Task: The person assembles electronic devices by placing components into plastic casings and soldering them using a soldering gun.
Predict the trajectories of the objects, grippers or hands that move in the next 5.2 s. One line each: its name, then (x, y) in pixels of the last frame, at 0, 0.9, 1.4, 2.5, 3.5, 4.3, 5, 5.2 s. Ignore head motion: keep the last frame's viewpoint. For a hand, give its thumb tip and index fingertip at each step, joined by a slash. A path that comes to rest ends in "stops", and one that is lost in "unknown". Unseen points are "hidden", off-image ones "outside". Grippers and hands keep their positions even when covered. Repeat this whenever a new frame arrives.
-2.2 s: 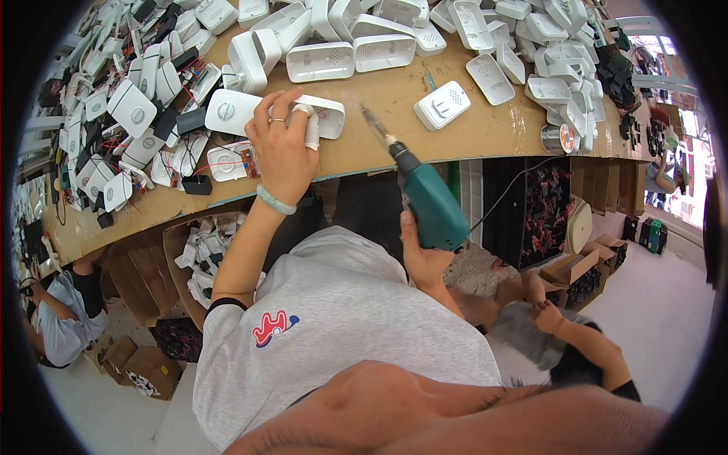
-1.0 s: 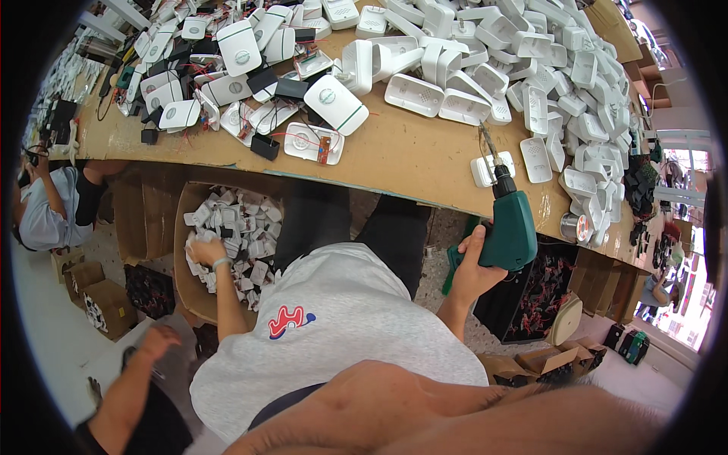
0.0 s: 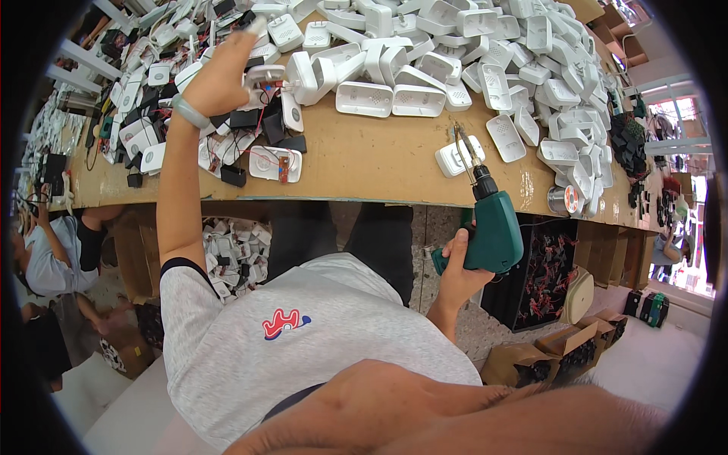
green soldering gun: (495, 227) (497, 227) (496, 228) (487, 234) (429, 252) (466, 256) (460, 246) (454, 239)
white plastic casing shell: (301, 76) (333, 133) (350, 168) (357, 147) (364, 163) (369, 152) (376, 141) (377, 143)
white cover with circuit board and wires: (275, 164) (275, 164) (275, 164) (283, 147) (305, 176) (329, 169) (317, 170) (324, 163)
left hand: (241, 74)/(259, 30) (339, 180)/(349, 166) (371, 204)/(383, 179) (322, 149)/(320, 141) (350, 185)/(351, 176) (344, 180)/(353, 168) (364, 177)/(368, 167) (356, 177)/(363, 164)
right hand: (463, 229)/(475, 222) (468, 229)/(477, 222) (465, 228)/(475, 220) (452, 237)/(467, 227) (406, 263)/(418, 256) (432, 262)/(447, 251) (430, 252)/(442, 243) (426, 248)/(434, 242)

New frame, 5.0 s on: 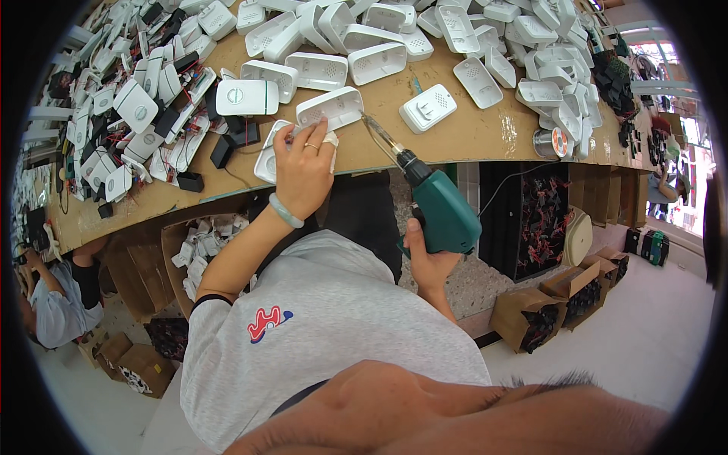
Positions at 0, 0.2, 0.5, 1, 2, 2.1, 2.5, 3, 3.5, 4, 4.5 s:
green soldering gun: (441, 208) (434, 201) (433, 187) (421, 176) (401, 179) (400, 179) (399, 179) (401, 187) (419, 201) (426, 210) (402, 194)
left hand: (326, 150)/(328, 139) (315, 152)/(319, 138) (313, 149)/(312, 133) (332, 125)/(327, 120) (329, 129)/(331, 121) (330, 128)/(331, 121) (332, 127)/(331, 121) (329, 129)/(334, 118) (332, 129)/(329, 114) (321, 130)/(326, 114) (327, 120)/(331, 112)
right hand: (409, 220)/(421, 208) (405, 215)/(413, 207) (406, 203)/(416, 194) (401, 190)/(410, 183) (383, 195)/(401, 182) (383, 194)/(401, 183) (383, 194)/(400, 184) (384, 202)/(402, 191) (395, 214)/(408, 207) (396, 223)/(406, 217) (380, 208)/(397, 198)

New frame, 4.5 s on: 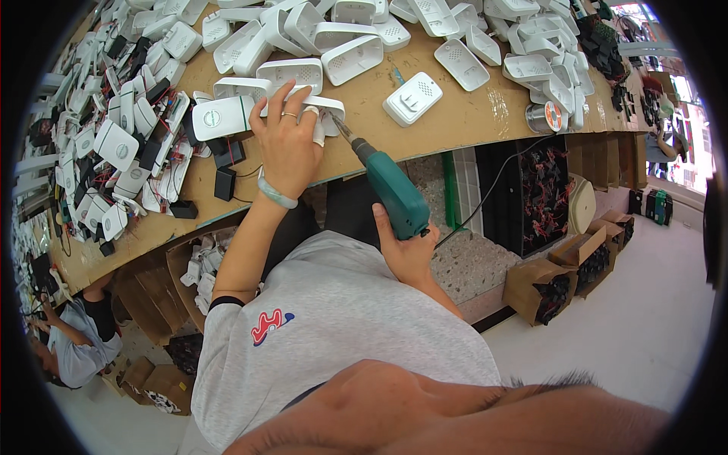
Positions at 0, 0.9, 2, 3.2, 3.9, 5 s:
green soldering gun: (396, 191) (389, 179) (387, 183) hidden (437, 155) (495, 164)
white plastic casing shell: (318, 114) (320, 113) (321, 113) (177, 283) hidden hidden
left hand: (310, 125)/(312, 116) (304, 132)/(313, 120) (306, 129)/(313, 118) (176, 285)/(176, 270) (213, 171)/(193, 159) (289, 124)/(296, 110)

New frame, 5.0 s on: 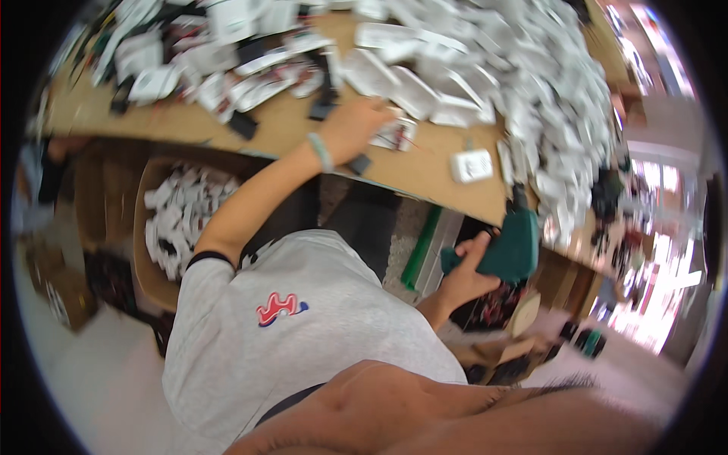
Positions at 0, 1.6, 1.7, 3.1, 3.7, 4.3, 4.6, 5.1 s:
green soldering gun: (514, 243) (505, 256) (504, 257) (442, 250) (441, 235) stops
white plastic casing shell: (370, 74) (370, 74) (370, 74) (435, 163) stops
white cover with circuit board and wires: (390, 133) (385, 128) (383, 127) hidden (362, 153) (357, 157) stops
left hand: (381, 125)/(393, 119) (386, 102)/(387, 85) (386, 103)/(391, 90) (404, 167)/(415, 159) (405, 162)/(411, 155) (397, 164)/(410, 156) stops
right hand: (485, 233)/(488, 230) (481, 249)/(488, 245) (479, 248)/(486, 244) (425, 256)/(432, 254) (426, 241)/(435, 240) stops

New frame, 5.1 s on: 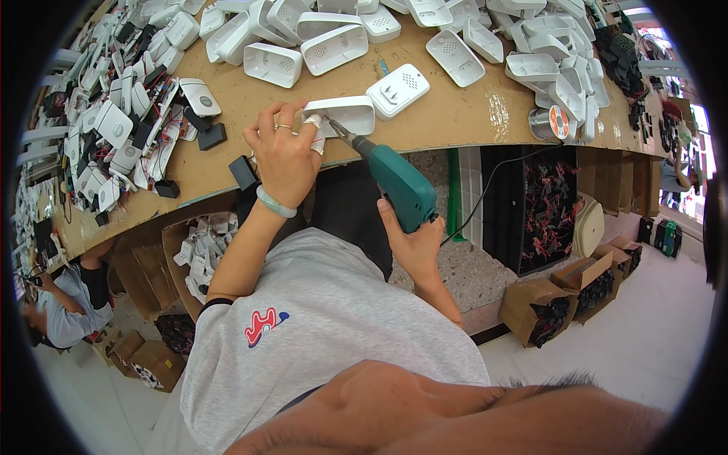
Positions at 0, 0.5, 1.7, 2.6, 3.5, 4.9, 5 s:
green soldering gun: (400, 184) (413, 194) (406, 184) (402, 176) (404, 179) (461, 194) (455, 188)
white plastic casing shell: (340, 117) (338, 117) (340, 115) (345, 114) (345, 114) (189, 178) (170, 222)
white cover with circuit board and wires: (255, 162) hidden (257, 154) (258, 151) (259, 150) (207, 231) (189, 240)
left hand: (306, 141)/(312, 125) (303, 143)/(309, 127) (306, 128)/(307, 113) (311, 126)/(308, 124) (310, 131)/(310, 119) (192, 209)/(193, 190) (176, 240)/(177, 225)
right hand: (381, 202)/(396, 193) (391, 210)/(401, 204) (382, 201)/(397, 193) (378, 196)/(394, 184) (380, 198)/(395, 186) (424, 208)/(437, 192) (418, 203)/(431, 187)

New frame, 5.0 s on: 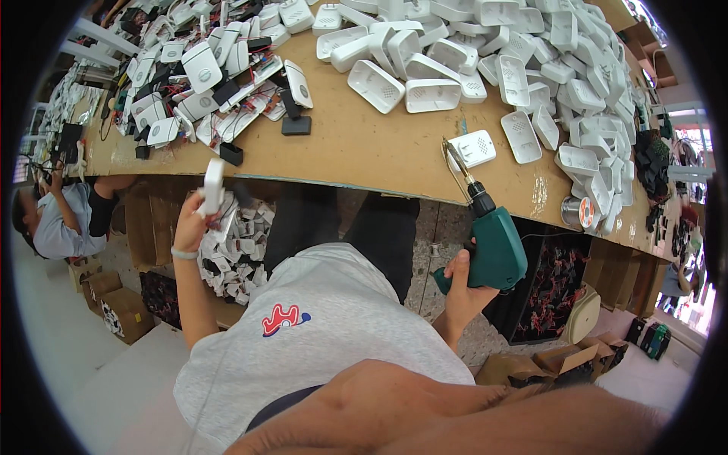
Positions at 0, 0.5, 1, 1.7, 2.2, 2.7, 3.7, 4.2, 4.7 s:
green soldering gun: (496, 245) (507, 239) (520, 234) (503, 217) (481, 221) (422, 210) (413, 194) (414, 191) (415, 198)
white plastic casing shell: (375, 86) (375, 86) (383, 88) (361, 129) stops
white cover with circuit board and wires: hidden hidden hidden (270, 64) (265, 113) (284, 131) stops
left hand: (210, 205)/(217, 191) (229, 250)/(226, 254) (373, 87)/(378, 79) (251, 58)/(260, 50) (291, 138)/(292, 120) (337, 140)/(333, 131) (334, 146)/(334, 138) stops

